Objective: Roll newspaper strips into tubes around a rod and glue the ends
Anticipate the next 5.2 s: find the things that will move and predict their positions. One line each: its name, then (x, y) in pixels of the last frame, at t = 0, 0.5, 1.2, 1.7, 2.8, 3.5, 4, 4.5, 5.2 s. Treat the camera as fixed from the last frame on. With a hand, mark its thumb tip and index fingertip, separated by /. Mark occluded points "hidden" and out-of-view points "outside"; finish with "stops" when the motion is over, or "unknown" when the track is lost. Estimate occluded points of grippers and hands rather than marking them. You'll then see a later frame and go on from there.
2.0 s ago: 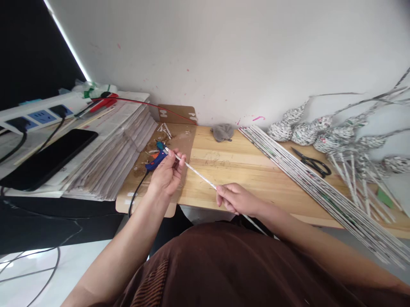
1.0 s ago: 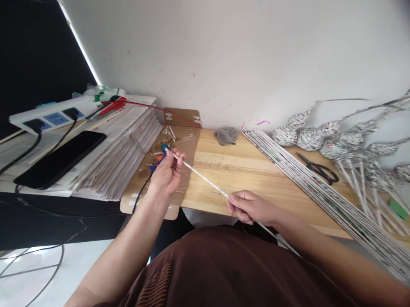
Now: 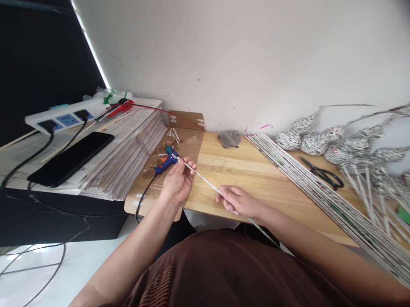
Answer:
rolled newspaper tube: (224, 196) (225, 191) (223, 187) (229, 200) (224, 201) (227, 200) (206, 181) (226, 199) (220, 192)
left hand: (181, 158)/(187, 159) (172, 155)/(179, 156) (174, 159)/(181, 158) (177, 158)/(183, 160) (182, 158)/(187, 161) (184, 158)/(188, 161) (181, 158)/(186, 161) (175, 155)/(181, 158) (165, 153)/(172, 156)
right hand: (221, 187)/(220, 202) (224, 197)/(230, 199) (226, 190)/(229, 196) (215, 186)/(215, 200) (204, 179)/(207, 193) (204, 177)/(206, 192) (206, 183)/(209, 192) (217, 187)/(217, 203) (225, 190)/(223, 207)

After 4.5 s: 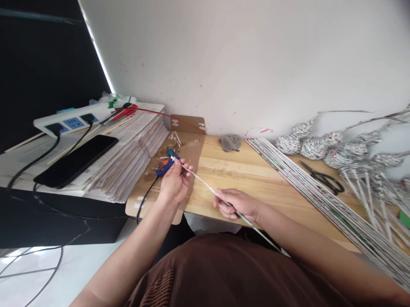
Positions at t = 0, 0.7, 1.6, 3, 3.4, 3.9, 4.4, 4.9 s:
rolled newspaper tube: (227, 203) (221, 196) (220, 196) (226, 203) (229, 210) (221, 204) (221, 193) (222, 194)
left hand: (178, 158)/(183, 161) (168, 156)/(174, 159) (167, 157)/(174, 160) (180, 164)/(185, 165) (182, 167)/(185, 167) (178, 166)/(183, 166) (172, 162)/(177, 162) (171, 162)/(176, 161)
right hand: (218, 191)/(218, 207) (226, 193)/(224, 210) (223, 198)/(223, 210) (208, 189)/(210, 202) (204, 186)/(207, 198) (211, 190)/(215, 205) (225, 193)/(228, 209) (225, 195)/(225, 207)

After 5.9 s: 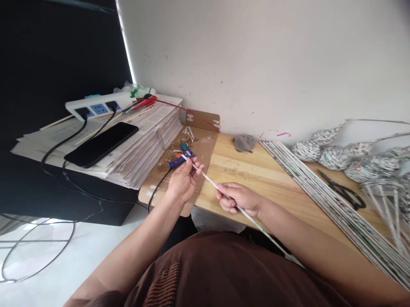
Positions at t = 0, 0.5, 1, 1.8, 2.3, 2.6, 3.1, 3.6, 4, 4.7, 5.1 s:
rolled newspaper tube: (237, 206) (236, 210) (237, 217) (222, 209) (214, 208) (208, 208) (205, 208) (198, 208) (194, 205) (200, 200) (207, 198)
blue hot glue gun: (183, 156) (183, 156) (183, 156) (183, 156) (183, 156) (183, 156) (183, 156) (179, 157) (188, 151) (215, 145) (229, 157)
left hand: (190, 160)/(196, 160) (193, 165)/(198, 164) (192, 168)/(197, 167) (191, 174)/(195, 170) (196, 175)/(197, 173) (193, 180)/(194, 179) (186, 180)/(182, 178) (176, 178)/(175, 174) (172, 178)/(169, 175) (173, 164)/(173, 158) (185, 159)/(183, 155)
right hand: (216, 185)/(218, 198) (208, 181)/(211, 192) (203, 183)/(207, 192) (199, 184)/(203, 198) (185, 172)/(189, 172) (180, 174)/(186, 177) (177, 174)/(186, 176) (175, 155)/(175, 156) (180, 155)/(183, 158) (206, 160)/(208, 156) (220, 169)/(211, 168)

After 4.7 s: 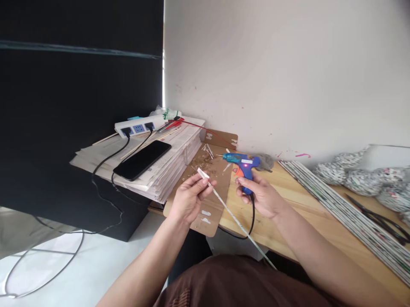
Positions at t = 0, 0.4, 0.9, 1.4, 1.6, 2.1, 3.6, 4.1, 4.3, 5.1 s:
rolled newspaper tube: (235, 219) (243, 218) (246, 219) (246, 218) (245, 217) (244, 216) (237, 220) (243, 201) (248, 202) (259, 205)
blue hot glue gun: (245, 165) (262, 178) (255, 184) (253, 184) (252, 184) (252, 186) (214, 169) stops
left hand: (208, 181)/(206, 175) (220, 177)/(216, 173) (225, 178)/(219, 172) (223, 178)/(218, 172) (222, 178)/(218, 172) (221, 178)/(216, 172) (208, 186)/(206, 182) (233, 188)/(229, 186) (239, 191)/(236, 189) (250, 197)/(245, 190)
right hand: (240, 179)/(239, 175) (258, 189)/(245, 187) (254, 197)/(248, 200) (251, 198)/(247, 201) (250, 198)/(252, 206) (249, 197)/(249, 203) (211, 170)/(210, 177) (239, 201)/(244, 212) (249, 203)/(251, 216) (262, 207)/(264, 221)

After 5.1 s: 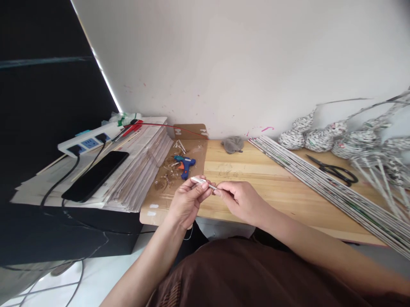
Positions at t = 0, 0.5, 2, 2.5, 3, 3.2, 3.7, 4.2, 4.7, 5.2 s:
rolled newspaper tube: (217, 189) (189, 212) (208, 180) (211, 182) (210, 183) (212, 186) (209, 181) (210, 181) (212, 179) (221, 182)
left hand: (207, 184)/(204, 178) (148, 213)/(151, 216) (148, 222)/(148, 222) (149, 221)/(147, 220) (149, 220)/(149, 219) (148, 221)/(148, 219) (148, 219)/(149, 218) (152, 219)/(151, 218) (153, 220)/(152, 218) (160, 228)/(158, 229)
right hand: (218, 190)/(223, 203) (191, 216)/(194, 216) (159, 211)/(156, 214) (162, 213)/(157, 216) (158, 215)/(155, 215) (156, 215)/(159, 216) (157, 213)/(154, 214) (157, 214)/(156, 215) (157, 214)/(155, 217) (165, 222)/(168, 221)

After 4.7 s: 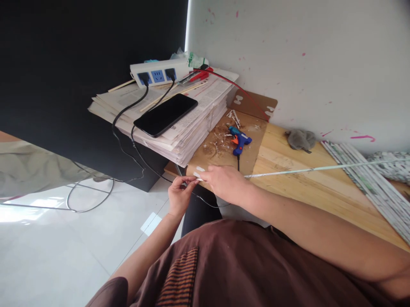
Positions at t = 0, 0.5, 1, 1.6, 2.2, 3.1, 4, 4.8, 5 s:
rolled newspaper tube: (285, 171) (297, 179) (283, 186) (374, 252) outside (377, 244) hidden hidden hidden
left hand: (197, 181)/(194, 179) (202, 192)/(198, 191) (265, 179)/(262, 174) (336, 198)/(324, 183) (385, 206)/(366, 195) (342, 182)/(326, 180) (268, 195)/(266, 202) (247, 163)/(256, 150) (243, 150)/(245, 139)
right hand: (208, 179)/(203, 181) (214, 190)/(215, 190) (285, 184)/(282, 179) (355, 209)/(339, 210) outside/(386, 238) (380, 257)/(362, 255) (378, 206)/(365, 201) (357, 207)/(351, 200) (358, 206)/(351, 199)

